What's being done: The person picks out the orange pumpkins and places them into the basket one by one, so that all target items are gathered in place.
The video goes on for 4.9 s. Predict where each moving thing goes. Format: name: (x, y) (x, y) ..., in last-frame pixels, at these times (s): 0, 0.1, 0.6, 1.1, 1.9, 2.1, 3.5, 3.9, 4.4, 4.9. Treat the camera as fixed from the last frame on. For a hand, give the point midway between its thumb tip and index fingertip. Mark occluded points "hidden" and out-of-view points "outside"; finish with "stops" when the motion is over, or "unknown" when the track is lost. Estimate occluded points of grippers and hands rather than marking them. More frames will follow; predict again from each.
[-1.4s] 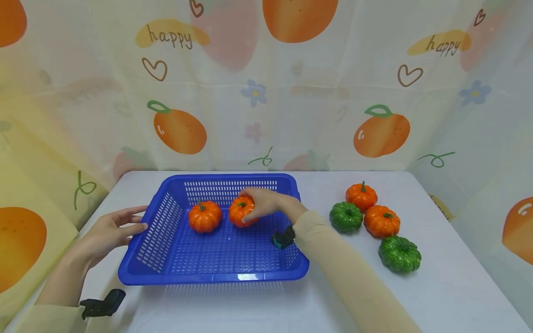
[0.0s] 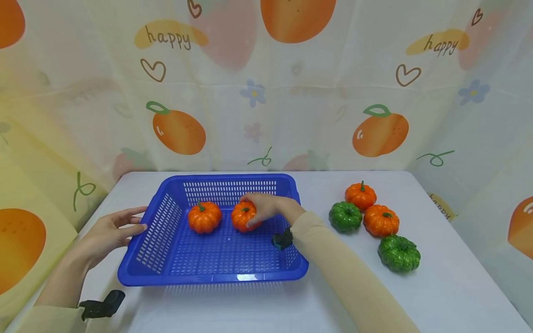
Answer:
right hand: (239, 212) (239, 212) (240, 212) (240, 209) (242, 201) (246, 198) (279, 194) (291, 195) (305, 197) (327, 197)

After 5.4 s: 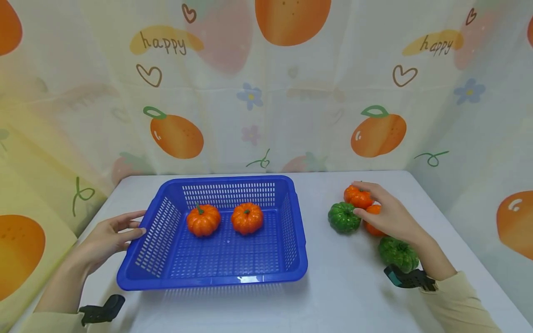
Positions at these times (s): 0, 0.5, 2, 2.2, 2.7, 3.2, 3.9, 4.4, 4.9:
large orange pumpkin: (378, 221) (378, 221) (378, 221) (378, 221) (380, 221) (380, 220) (382, 218) (384, 214) (382, 211)
right hand: (348, 199) (358, 202) (378, 215) (377, 215) (376, 215) (376, 216) (378, 215) (379, 211) (377, 208)

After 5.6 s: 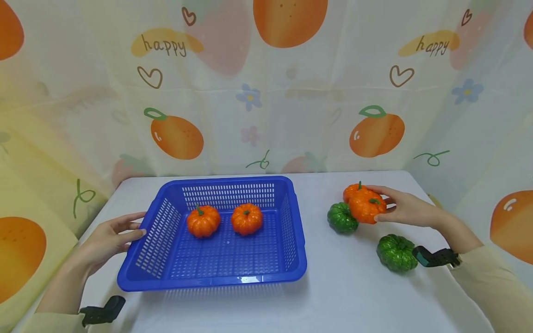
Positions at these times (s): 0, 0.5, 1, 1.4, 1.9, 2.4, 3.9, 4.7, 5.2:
large orange pumpkin: (367, 205) (357, 202) (351, 195) (342, 191) (329, 188) (314, 187) (265, 194) (236, 204) (222, 213)
right hand: (363, 203) (353, 199) (346, 193) (338, 188) (325, 185) (310, 184) (261, 190) (232, 200) (218, 209)

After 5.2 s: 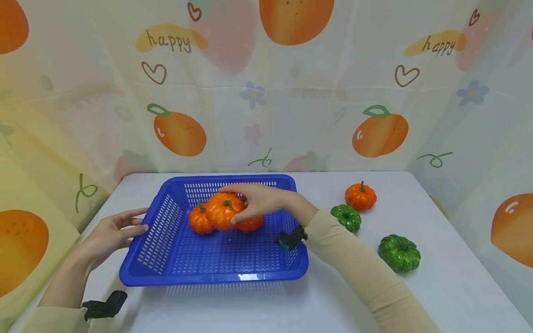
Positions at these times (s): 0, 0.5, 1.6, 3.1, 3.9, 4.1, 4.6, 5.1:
large orange pumpkin: (225, 211) (215, 220) (202, 242) (196, 254) stops
right hand: (221, 206) (211, 216) (196, 238) (190, 248) (190, 248) unknown

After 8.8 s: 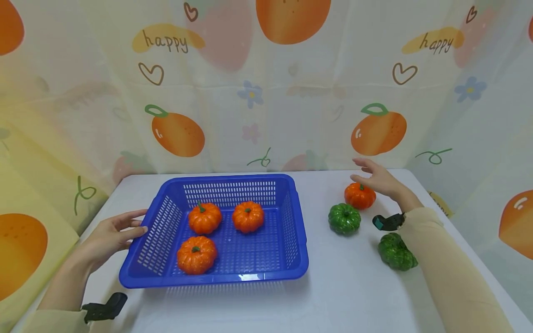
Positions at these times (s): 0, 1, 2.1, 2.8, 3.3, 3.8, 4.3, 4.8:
long-stemmed orange pumpkin: (360, 195) (360, 195) (360, 196) (358, 191) (353, 184) (343, 180) (334, 177) (321, 178)
right hand: (346, 168) (352, 186) (354, 190) (352, 186) (347, 179) (337, 174) (327, 173) (314, 175)

